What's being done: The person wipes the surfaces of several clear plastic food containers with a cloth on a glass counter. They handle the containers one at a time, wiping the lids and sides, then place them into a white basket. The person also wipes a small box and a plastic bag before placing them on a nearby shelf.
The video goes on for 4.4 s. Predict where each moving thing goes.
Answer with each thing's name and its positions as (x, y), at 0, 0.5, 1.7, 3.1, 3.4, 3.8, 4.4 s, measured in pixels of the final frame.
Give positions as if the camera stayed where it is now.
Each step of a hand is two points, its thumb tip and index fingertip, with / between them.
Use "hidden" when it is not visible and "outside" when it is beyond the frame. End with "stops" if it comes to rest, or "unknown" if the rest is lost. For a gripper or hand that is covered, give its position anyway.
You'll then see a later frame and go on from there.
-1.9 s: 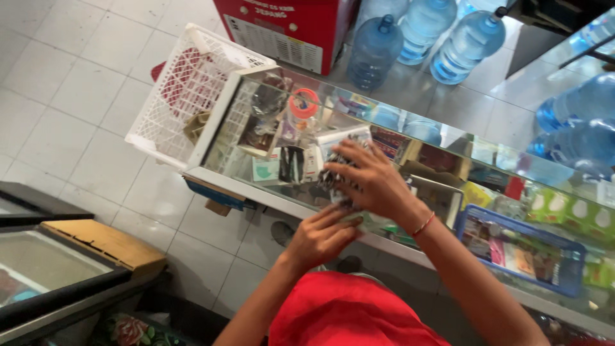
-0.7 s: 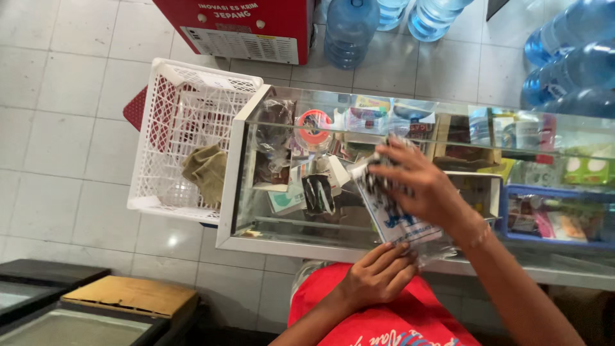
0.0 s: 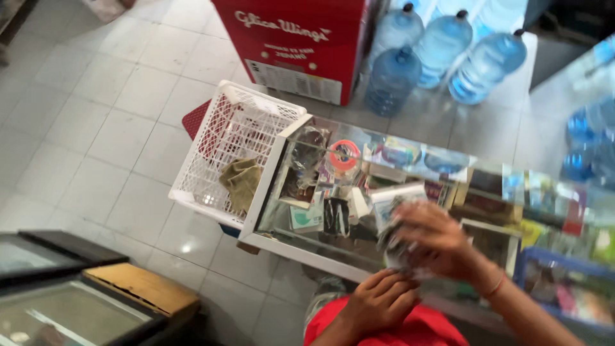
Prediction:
black-and-white checked cloth: (404, 242) (403, 150) hidden outside outside outside outside
blue-and-white Kencana packet: (402, 219) (416, 242) outside outside outside stops
left hand: (416, 295)/(410, 292) (415, 278)/(413, 282) outside outside outside outside outside
right hand: (409, 242)/(405, 225) (395, 155)/(394, 142) (302, 306)/(299, 301) outside outside outside outside

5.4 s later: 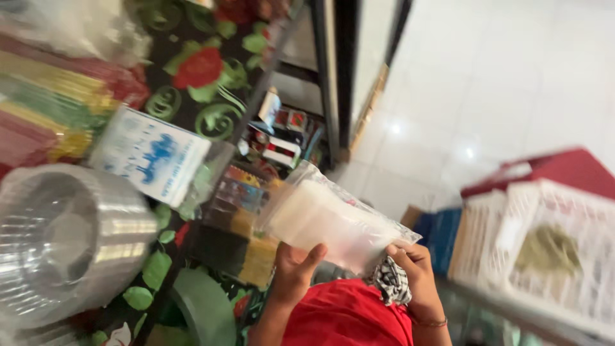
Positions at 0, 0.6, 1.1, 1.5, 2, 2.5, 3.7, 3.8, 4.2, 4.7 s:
black-and-white checked cloth: (391, 281) outside outside outside outside outside outside outside outside outside
white plastic bag pack with red-and-blue label: (332, 223) (408, 254) outside outside outside outside outside outside outside outside
left hand: (321, 248)/(315, 221) (381, 263)/(380, 241) outside outside outside outside outside outside outside outside
right hand: (389, 248)/(382, 251) outside/(478, 330) outside outside outside outside outside outside outside outside

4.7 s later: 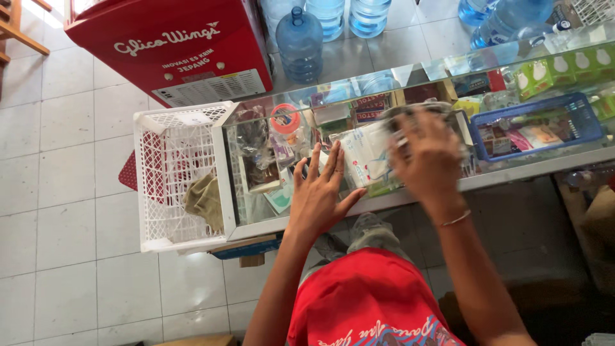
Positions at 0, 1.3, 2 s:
black-and-white checked cloth: (415, 128) (416, 126) (387, 174)
white plastic bag pack with red-and-blue label: (389, 149) (389, 145) (393, 132)
left hand: (362, 190)/(338, 151) (376, 192)/(340, 140) (369, 190)/(371, 153)
right hand: (389, 142)/(400, 115) (394, 147)/(403, 123) (400, 192)/(397, 173)

